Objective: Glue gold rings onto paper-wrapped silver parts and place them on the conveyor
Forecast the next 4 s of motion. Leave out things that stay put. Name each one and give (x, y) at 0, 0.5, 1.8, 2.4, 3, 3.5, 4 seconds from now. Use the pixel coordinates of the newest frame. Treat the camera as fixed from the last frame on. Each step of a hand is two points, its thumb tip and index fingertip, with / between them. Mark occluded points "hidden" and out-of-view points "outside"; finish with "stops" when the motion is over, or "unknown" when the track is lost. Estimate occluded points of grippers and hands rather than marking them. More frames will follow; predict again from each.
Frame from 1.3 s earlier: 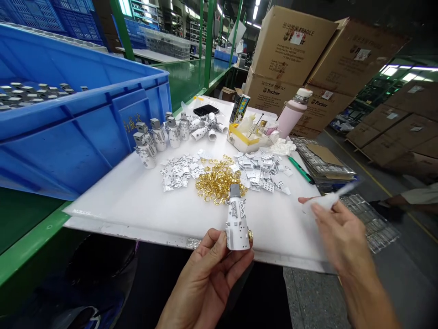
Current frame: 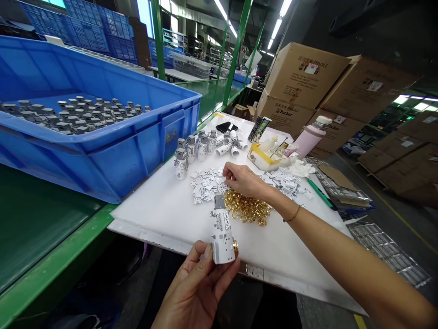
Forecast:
white cylindrical part with grey top: (222, 232) (244, 234) (265, 229) (267, 230) (275, 232) (281, 246) (288, 261)
small white patterned panel: (224, 176) (277, 230) (289, 243) (284, 243) (283, 251) (283, 261) (282, 270)
left hand: (214, 250)/(213, 244) (245, 249)/(243, 248) (270, 249)/(270, 249) (268, 246)/(268, 252) (275, 243)/(273, 252) unknown
right hand: (228, 181)/(223, 178) (284, 233)/(280, 232) (295, 253)/(295, 240) (294, 257)/(293, 242) (290, 254)/(278, 241) unknown

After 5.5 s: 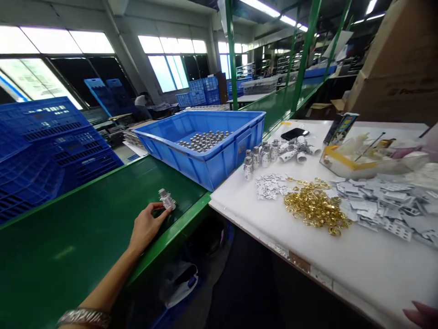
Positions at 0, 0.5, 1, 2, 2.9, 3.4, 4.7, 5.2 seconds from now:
white cylindrical part with grey top: (167, 200) (155, 202) hidden hidden hidden hidden hidden hidden

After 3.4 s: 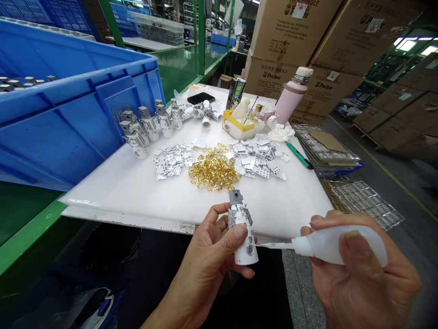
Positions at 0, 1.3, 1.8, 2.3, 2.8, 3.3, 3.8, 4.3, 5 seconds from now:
white cylindrical part with grey top: (242, 230) (243, 229) (241, 230) (216, 224) (204, 222) (215, 223) (230, 226) (232, 224) (228, 222)
translucent white glue bottle: (339, 246) (344, 253) (350, 227) (305, 189) (303, 186) stops
gold ring: hidden hidden hidden hidden (236, 191) (241, 206) (243, 215) (261, 211) (256, 218)
left hand: (245, 223)/(242, 207) (248, 221)/(244, 208) (244, 219)/(240, 208) (217, 215)/(216, 205) (205, 217)/(207, 202) (214, 214)/(219, 201) (228, 218)/(233, 204) (231, 217)/(238, 206) (229, 216)/(233, 206)
right hand: (345, 230)/(322, 228) (353, 238)/(326, 235) (375, 214)/(338, 210) (293, 190)/(297, 184) (241, 194)/(237, 194) (247, 207)/(246, 203) (250, 221)/(243, 213) (263, 214)/(257, 209) (259, 224)/(256, 217)

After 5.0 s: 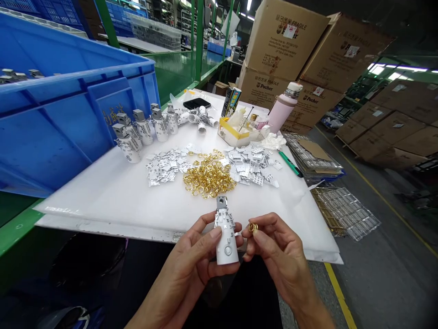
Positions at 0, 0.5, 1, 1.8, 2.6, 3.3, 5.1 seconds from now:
white cylindrical part with grey top: (225, 232) (224, 233) (226, 235) (225, 231) (227, 230) (223, 231) (209, 225)
gold ring: (253, 228) (251, 233) (253, 236) (252, 244) (240, 249) (238, 249) (217, 244)
left hand: (226, 226)/(230, 215) (225, 228)/(226, 215) (227, 226)/(226, 213) (228, 230)/(220, 210) (236, 239)/(220, 214) (229, 236)/(214, 216) (203, 223)/(197, 205)
right hand: (256, 234)/(253, 227) (252, 240)/(251, 229) (256, 239)/(253, 231) (255, 253)/(253, 243) (248, 261)/(244, 251) (245, 258)/(242, 252) unknown

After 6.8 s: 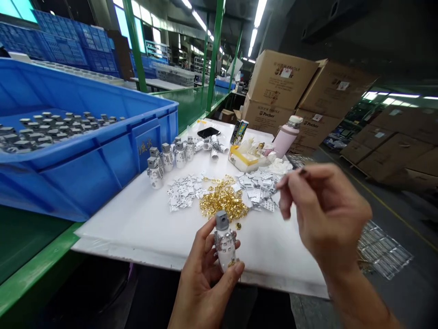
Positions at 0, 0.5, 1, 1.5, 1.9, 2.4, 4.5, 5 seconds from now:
white cylindrical part with grey top: (225, 245) (232, 248) (239, 252) (245, 256) (260, 263) stops
translucent white glue bottle: hidden hidden hidden (324, 231) (346, 259) (356, 275) (366, 294) (368, 304)
gold ring: (233, 264) (237, 270) (242, 275) (247, 281) (254, 284) (259, 289) stops
thin metal tool with black tip: (290, 181) (260, 137) (257, 149) stops
right hand: (287, 176)/(288, 181) (266, 124)/(266, 128) (267, 140)/(268, 139) (309, 227)/(318, 228) (368, 248)/(347, 254) (353, 264)/(336, 262) (368, 285)/(348, 279) (363, 293)/(345, 286)

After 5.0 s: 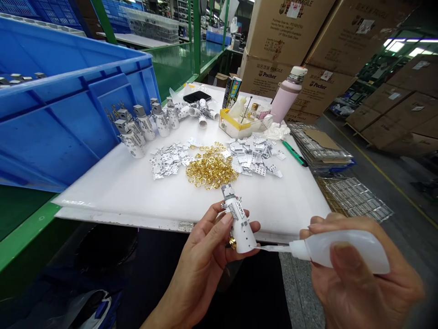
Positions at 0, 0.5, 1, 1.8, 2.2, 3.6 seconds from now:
white cylindrical part with grey top: (239, 221) (238, 224) (241, 225) (240, 225) (240, 225) (226, 222)
translucent white glue bottle: (340, 250) (367, 254) (341, 243) (355, 254) (342, 256) (309, 184)
left hand: (235, 214)/(240, 203) (235, 214)/(242, 203) (233, 217)/(244, 203) (232, 215)/(244, 203) (232, 215)/(245, 203) (221, 215)/(223, 196)
right hand: (337, 241)/(319, 236) (363, 243)/(339, 234) (337, 231)/(319, 228) (351, 239)/(332, 234) (341, 247)/(320, 241) (310, 184)/(310, 179)

